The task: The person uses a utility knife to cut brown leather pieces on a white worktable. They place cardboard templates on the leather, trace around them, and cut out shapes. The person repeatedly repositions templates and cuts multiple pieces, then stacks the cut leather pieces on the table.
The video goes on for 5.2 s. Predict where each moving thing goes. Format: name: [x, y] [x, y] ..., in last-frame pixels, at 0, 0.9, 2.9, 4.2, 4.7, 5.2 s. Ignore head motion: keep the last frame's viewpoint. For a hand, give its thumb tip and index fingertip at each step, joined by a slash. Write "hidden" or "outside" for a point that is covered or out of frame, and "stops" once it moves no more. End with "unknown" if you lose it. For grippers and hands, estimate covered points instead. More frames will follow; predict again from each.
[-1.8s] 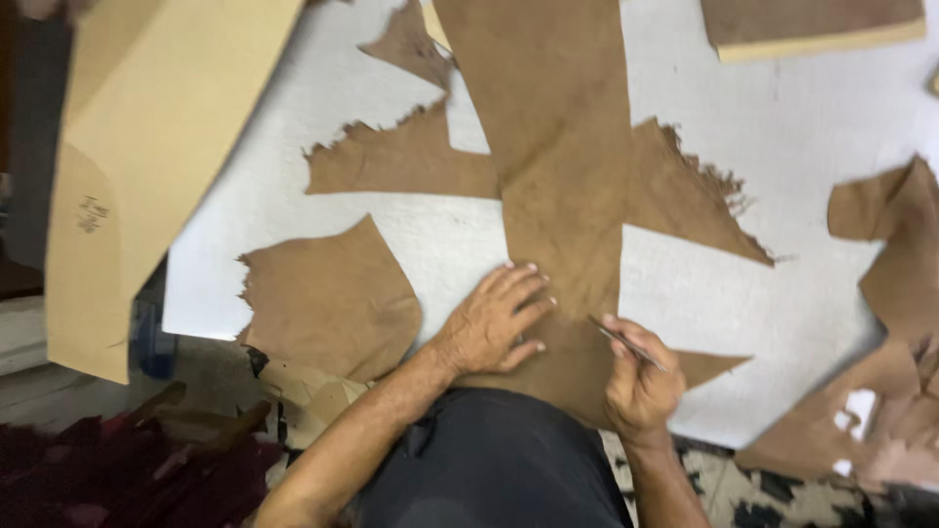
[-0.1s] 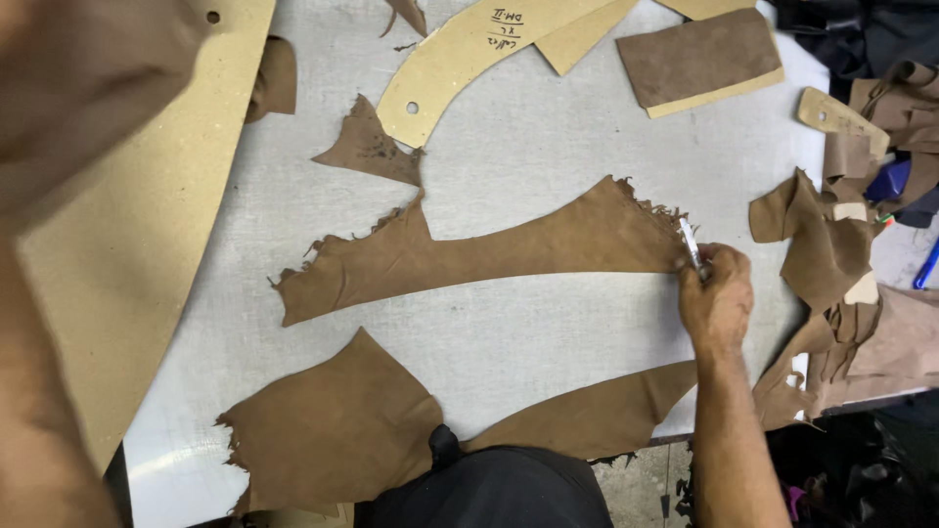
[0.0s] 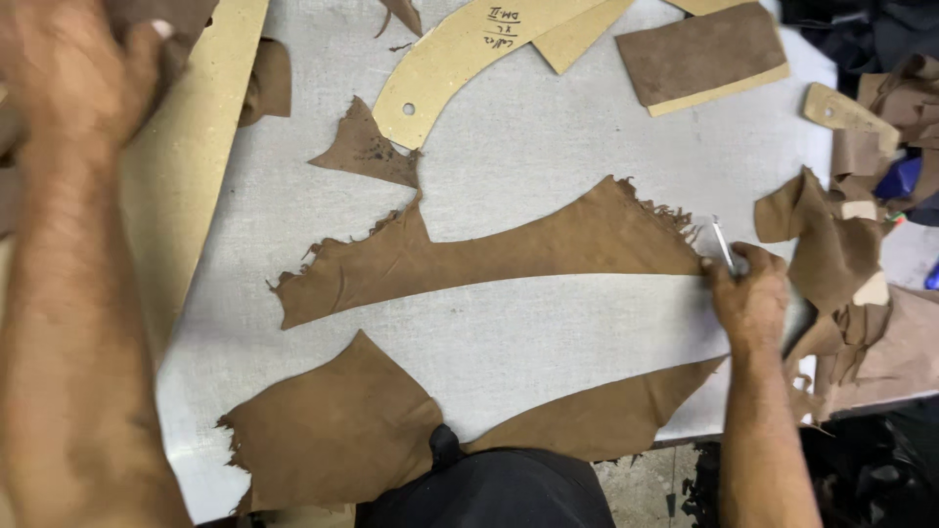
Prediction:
metal utility knife: [725, 249] [745, 301] hidden [709, 366] [656, 295] [598, 283]
long brown leather panel: [154, 44] [156, 155] stops
ragged brown leather strip: [491, 260] [542, 292] [517, 288] [533, 285] [432, 300] [432, 300]
left hand: [132, 58]/[88, 30] [378, 319]/[350, 310] [493, 352]/[488, 326] [581, 340]/[587, 308] [667, 400]/[644, 331] [654, 396]/[629, 331]
right hand: [710, 262]/[739, 249] [736, 308]/[748, 300] unknown

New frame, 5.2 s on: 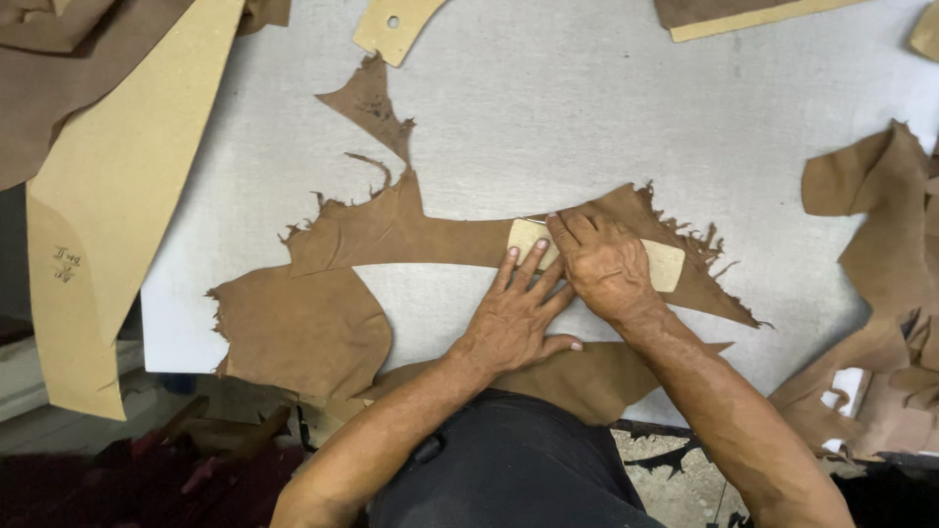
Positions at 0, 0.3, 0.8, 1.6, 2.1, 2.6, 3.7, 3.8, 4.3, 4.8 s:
metal utility knife: [540, 217] [707, 263] [673, 275] [501, 269] [545, 305] [640, 314] [533, 281] [558, 286] [683, 315] [628, 302]
small rectangular cardboard template: [596, 257] [586, 258] [577, 259] [594, 268] [604, 267] [588, 265] [603, 266] [605, 267] [594, 238] [531, 113]
ragged brown leather strip: [484, 242] [484, 242] [484, 242] [484, 242] [484, 242] [484, 242] [484, 242] [484, 242] [484, 242] [447, 245]
rectangular brown leather cutout: hidden hidden hidden hidden hidden hidden hidden hidden [590, 272] [608, 269]
left hand: [583, 348]/[574, 277] [587, 338]/[590, 273] [615, 315]/[648, 260] [588, 257]/[595, 258] [593, 264]/[592, 243] [524, 266]/[545, 236] [535, 256]/[592, 258] [535, 258]/[596, 260] [508, 230]/[560, 211] [587, 219]/[571, 208]
right hand: [573, 248]/[560, 216] [729, 280]/[717, 256] [667, 303]/[675, 287] [496, 257]/[503, 255] [561, 324]/[556, 309] [642, 306]/[660, 285] [536, 295]/[522, 273] [550, 299]/[533, 274] [702, 336]/[699, 308] [653, 299]/[664, 293]

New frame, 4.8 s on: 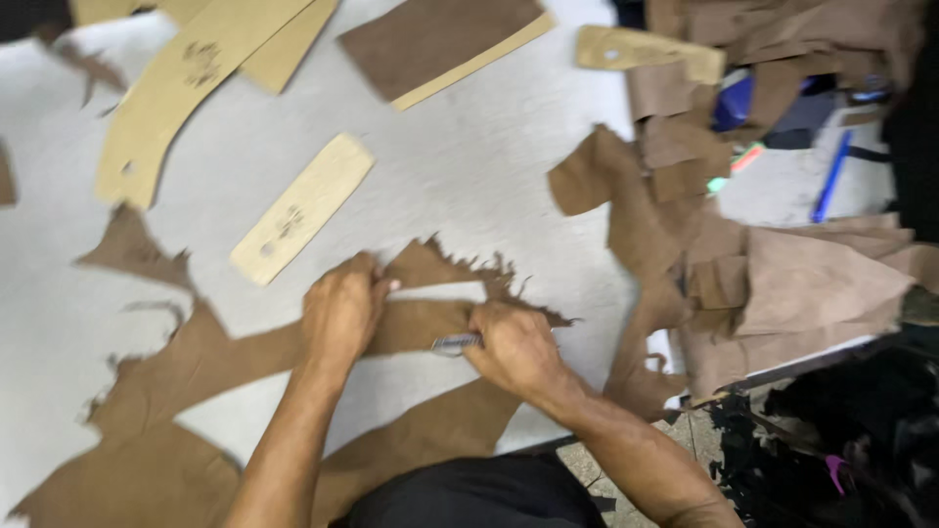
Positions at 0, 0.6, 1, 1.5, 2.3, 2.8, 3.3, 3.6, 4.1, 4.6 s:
metal utility knife: [456, 343] [417, 326] [391, 316] [323, 255] [305, 401] [353, 358] [197, 364] [203, 360] [370, 322] [377, 377]
small rectangular cardboard template: [302, 208] [302, 208] [302, 208] [295, 217] [256, 364] [261, 358] [255, 357] [254, 358] [237, 366] [258, 356]
ragged brown leather strip: [271, 352] [241, 343] stops
rectangular brown leather cutout: [418, 324] [706, 137] hidden hidden hidden hidden hidden hidden hidden hidden
large irregular brown leather piece: [132, 484] [132, 484] [131, 510] outside [154, 497] stops
frayed leather offcut: [448, 267] [503, 304] hidden hidden hidden hidden hidden hidden hidden hidden
left hand: [393, 282]/[374, 277] [393, 338]/[396, 323] outside [147, 464]/[139, 441] [225, 414]/[205, 384] [234, 403]/[212, 376] [309, 436]/[268, 376] [308, 436]/[275, 376] [305, 397]/[282, 348] [276, 355]/[306, 328]
right hand: [476, 333]/[484, 323] [686, 193]/[703, 181] [384, 329]/[393, 306] [324, 271]/[312, 231] [327, 385]/[301, 370] [349, 349]/[341, 333] [232, 359]/[204, 351] [237, 363]/[206, 349] [374, 330]/[373, 310] [377, 392]/[379, 381]

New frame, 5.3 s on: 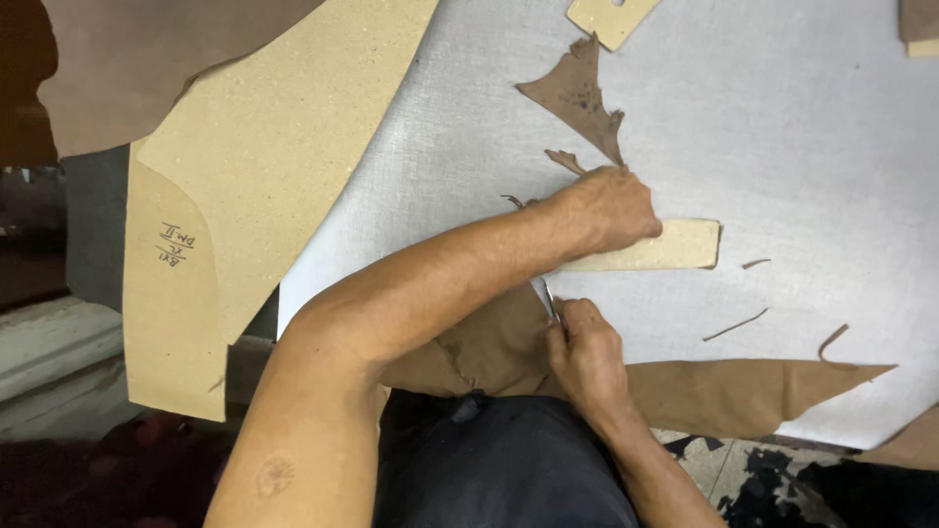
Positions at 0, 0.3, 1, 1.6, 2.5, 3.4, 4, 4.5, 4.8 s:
metal utility knife: [552, 305] [725, 250] outside outside stops
small rectangular cardboard template: [634, 245] [649, 120] [582, 129] stops
ragged brown leather strip: [531, 205] [531, 205] [633, 165] [662, 310] [668, 301] hidden hidden hidden hidden
rectangular brown leather cutout: hidden [619, 239] outside hidden hidden hidden hidden hidden hidden
large irregular brown leather piece: [491, 337] [491, 337] [491, 337] [491, 337] [491, 337] [491, 337] [482, 323] [566, 311] [621, 289]
triangular stained leather scrap: [575, 94] [575, 94] [590, 80] [636, 246] [716, 265] outside hidden hidden hidden
left hand: [623, 224]/[634, 230] [564, 176]/[589, 152] [611, 143]/[609, 138] [705, 336]/[713, 329] [721, 292]/[759, 268] outside [476, 263]/[460, 265] [493, 156]/[485, 154] [548, 111]/[542, 59]
right hand: [556, 311]/[558, 296] [680, 259]/[711, 260] outside [775, 247]/[795, 232] [845, 337]/[846, 334] [797, 241]/[803, 240] [757, 305]/[781, 297] outside outside

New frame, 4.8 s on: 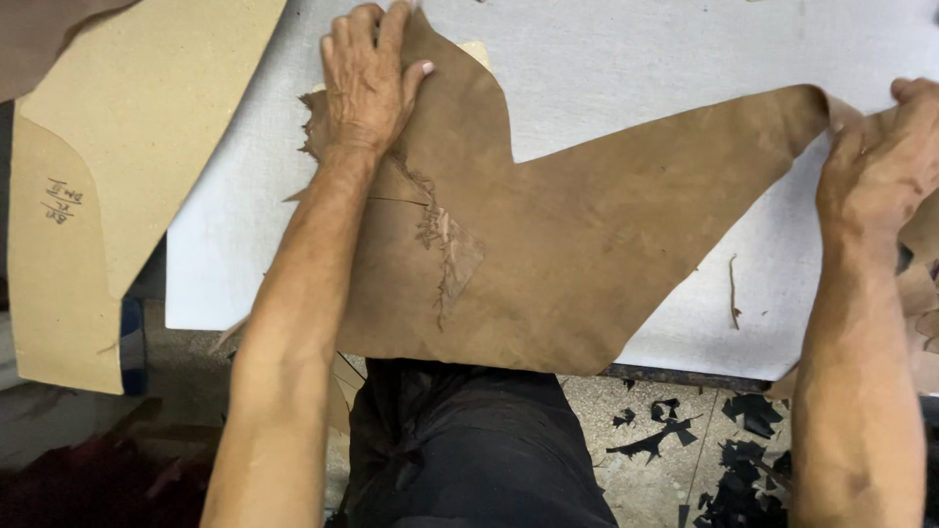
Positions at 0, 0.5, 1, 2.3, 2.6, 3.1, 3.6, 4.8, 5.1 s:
large irregular brown leather piece: [521, 242] [509, 221] [496, 216] [482, 220] [547, 288] [493, 365] [549, 234] [561, 248] [560, 246]
crumpled ragged leather scrap: [418, 257] [257, 136] [201, 147] stops
thin curled leather trimming: [734, 290] [715, 316] [697, 341] hidden hidden hidden hidden hidden hidden
left hand: [426, 67]/[402, 9] [263, 132]/[208, 76] [274, 329]/[215, 332] [280, 356]/[287, 344] [308, 400]/[324, 375] [226, 297]/[252, 283] [333, 181]/[307, 156] [441, 251]/[410, 208] [442, 217]/[393, 170]
right hand: [842, 142]/[880, 107] [717, 288]/[727, 285] [698, 313]/[692, 297] [497, 84]/[512, 78] [698, 269]/[700, 262] [843, 422]/[826, 393] [765, 248]/[783, 233] [757, 195]/[775, 191] [755, 182]/[765, 188]

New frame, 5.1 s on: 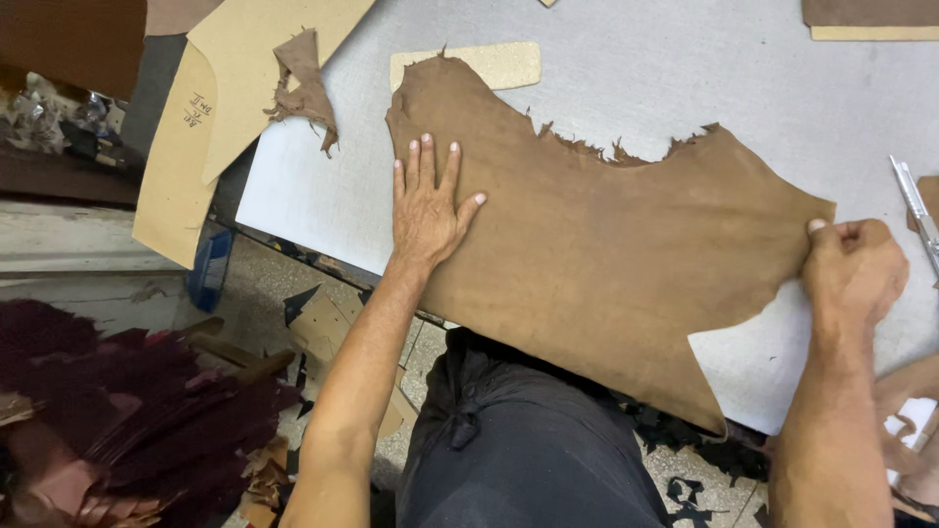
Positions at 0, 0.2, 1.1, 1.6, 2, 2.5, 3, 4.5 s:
long brown leather panel: [176, 15] [176, 15] [176, 15] [176, 15] [176, 15] [176, 15] [176, 15] outside
large irregular brown leather piece: [587, 249] [588, 251] [585, 245] [598, 261] [596, 272] [592, 277] [594, 281] [596, 243]
left hand: [483, 197]/[451, 146] [489, 196]/[449, 144] [629, 322]/[653, 253] [494, 188]/[459, 128] [476, 202]/[459, 136] [485, 200]/[459, 141] [513, 196]/[463, 155] outside
right hand: [812, 233]/[823, 242] [808, 233]/[821, 244] [823, 235]/[834, 232] [807, 265]/[831, 248] [816, 275]/[840, 262] [816, 281]/[850, 267] [812, 279]/[842, 267] [807, 218]/[833, 210]

